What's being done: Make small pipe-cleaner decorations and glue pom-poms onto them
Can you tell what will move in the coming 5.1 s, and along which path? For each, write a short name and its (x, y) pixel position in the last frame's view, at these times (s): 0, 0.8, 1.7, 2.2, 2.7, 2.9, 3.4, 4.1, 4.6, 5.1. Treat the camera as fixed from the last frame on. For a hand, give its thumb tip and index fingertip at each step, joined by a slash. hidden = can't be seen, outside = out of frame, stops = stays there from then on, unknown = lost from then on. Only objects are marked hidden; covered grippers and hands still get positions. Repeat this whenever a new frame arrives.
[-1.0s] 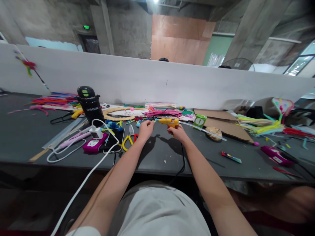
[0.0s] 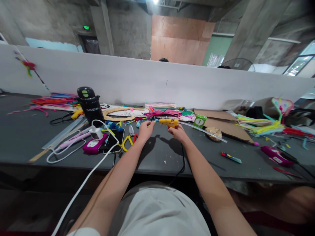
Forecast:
blue pipe-cleaner flower on yellow stem: (156, 121) (155, 121) (154, 117) (149, 114) (145, 112) (145, 112) (150, 116) (161, 121) stops
small light-blue pipe-cleaner piece: hidden hidden hidden hidden (146, 133) (146, 133) (155, 129) (159, 127) (160, 126) (162, 123)
left hand: (154, 122)/(154, 127) (154, 122)/(154, 127) (152, 120)/(152, 123) (147, 117)/(148, 121) (144, 115)/(145, 119) (144, 115)/(145, 119) (149, 118)/(149, 121) (160, 123)/(158, 128) stops
right hand: (170, 131)/(172, 132) (171, 130)/(173, 131) (170, 131)/(174, 128) (162, 141)/(161, 141) (145, 133)/(147, 131) (146, 132)/(147, 132) (155, 128)/(154, 128) (159, 127)/(160, 129) (160, 126)/(160, 127) (163, 125)/(163, 126)

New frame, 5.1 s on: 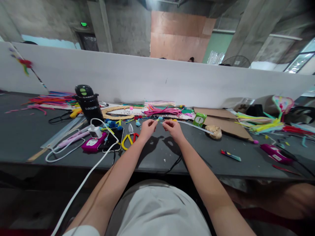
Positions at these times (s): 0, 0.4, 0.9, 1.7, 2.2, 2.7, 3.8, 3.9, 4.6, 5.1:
right hand: (163, 124)/(162, 124) (163, 123)/(163, 124) (165, 123)/(164, 124) (165, 124)/(165, 124) (166, 124)/(165, 124) (166, 122)/(167, 123) (165, 125)/(165, 122) (165, 125)/(164, 122) (165, 124)/(165, 123) (173, 128)/(179, 132)

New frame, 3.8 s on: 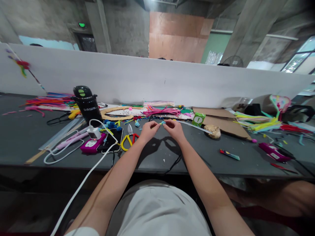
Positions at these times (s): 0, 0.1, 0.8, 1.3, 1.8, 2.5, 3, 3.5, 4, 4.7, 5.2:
blue pipe-cleaner flower on yellow stem: (162, 123) (162, 123) (162, 123) (157, 119) (153, 119) (154, 120) (154, 120) (154, 119) (153, 120) (151, 115) (145, 112)
left hand: (161, 125)/(159, 129) (161, 125)/(159, 129) (161, 126)/(160, 129) (155, 121)/(154, 126) (152, 121)/(151, 126) (153, 120)/(151, 126) (153, 120)/(152, 126) (153, 121)/(152, 126) (153, 121)/(152, 126) (149, 117)/(150, 122) (144, 115)/(145, 119)
right hand: (164, 125)/(164, 122) (164, 125)/(164, 123) (164, 125)/(164, 123) (172, 128)/(178, 132) (168, 124)/(168, 126) (166, 127)/(166, 129) (166, 127)/(166, 129) (167, 127)/(166, 129) (167, 127)/(166, 129) (169, 130)/(171, 128) (172, 132)/(179, 134)

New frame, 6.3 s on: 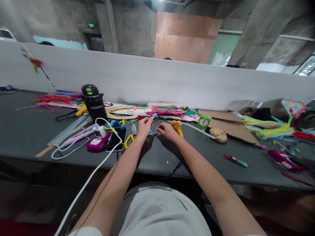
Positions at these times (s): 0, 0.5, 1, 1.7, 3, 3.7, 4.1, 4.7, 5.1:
blue pipe-cleaner flower on yellow stem: (154, 116) (163, 120) (165, 119) (165, 121) (165, 124) stops
small light-blue pipe-cleaner piece: (157, 130) (163, 124) (163, 123) (164, 124) hidden hidden hidden hidden hidden
left hand: (154, 117)/(153, 122) (162, 122)/(160, 127) (164, 122)/(162, 127) (164, 122)/(162, 127) (164, 125)/(162, 130) stops
right hand: (157, 129)/(158, 130) (162, 124)/(163, 128) (164, 123)/(165, 127) (164, 125)/(164, 126) (168, 124)/(168, 126) (172, 122)/(171, 122) (169, 123)/(168, 124) stops

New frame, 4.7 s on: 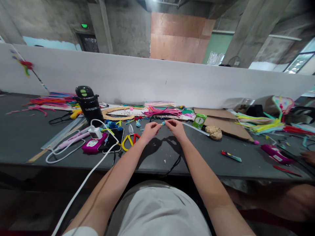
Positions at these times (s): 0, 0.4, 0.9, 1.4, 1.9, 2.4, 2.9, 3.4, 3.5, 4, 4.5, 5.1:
blue pipe-cleaner flower on yellow stem: (163, 123) (163, 123) (163, 124) (163, 124) (153, 118) (153, 118) (154, 118) (154, 119) (154, 119) (155, 118) (154, 118) (157, 119)
small light-blue pipe-cleaner piece: hidden hidden hidden hidden (152, 133) (151, 134) (152, 134) (156, 130) (156, 129) (154, 129) (155, 129) (156, 128)
left hand: (162, 125)/(160, 129) (162, 124)/(160, 129) (162, 125)/(160, 129) (163, 125)/(160, 129) (152, 119)/(151, 123) (152, 120)/(151, 124) (152, 120)/(152, 124) (153, 120)/(153, 125) (154, 121)/(153, 125) (155, 120)/(153, 125) (154, 120)/(153, 125) (157, 121)/(155, 126)
right hand: (166, 122)/(165, 123) (166, 122)/(165, 124) (165, 124)/(165, 124) (165, 124)/(165, 124) (160, 128)/(161, 133) (152, 134)/(153, 133) (153, 134)/(154, 134) (157, 129)/(156, 129) (157, 129)/(155, 127) (156, 130)/(159, 128) (161, 128)/(158, 126) (159, 127)/(160, 127)

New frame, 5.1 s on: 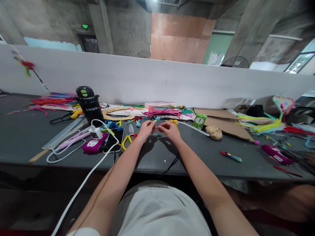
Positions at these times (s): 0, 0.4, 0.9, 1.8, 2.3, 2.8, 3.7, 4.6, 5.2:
right hand: (159, 127)/(160, 127) (159, 126)/(159, 126) (159, 126)/(159, 127) (159, 124)/(159, 127) (174, 133)/(182, 138) (172, 131)/(172, 130) (168, 128)/(169, 130) (168, 128)/(171, 132) (170, 126)/(171, 129)

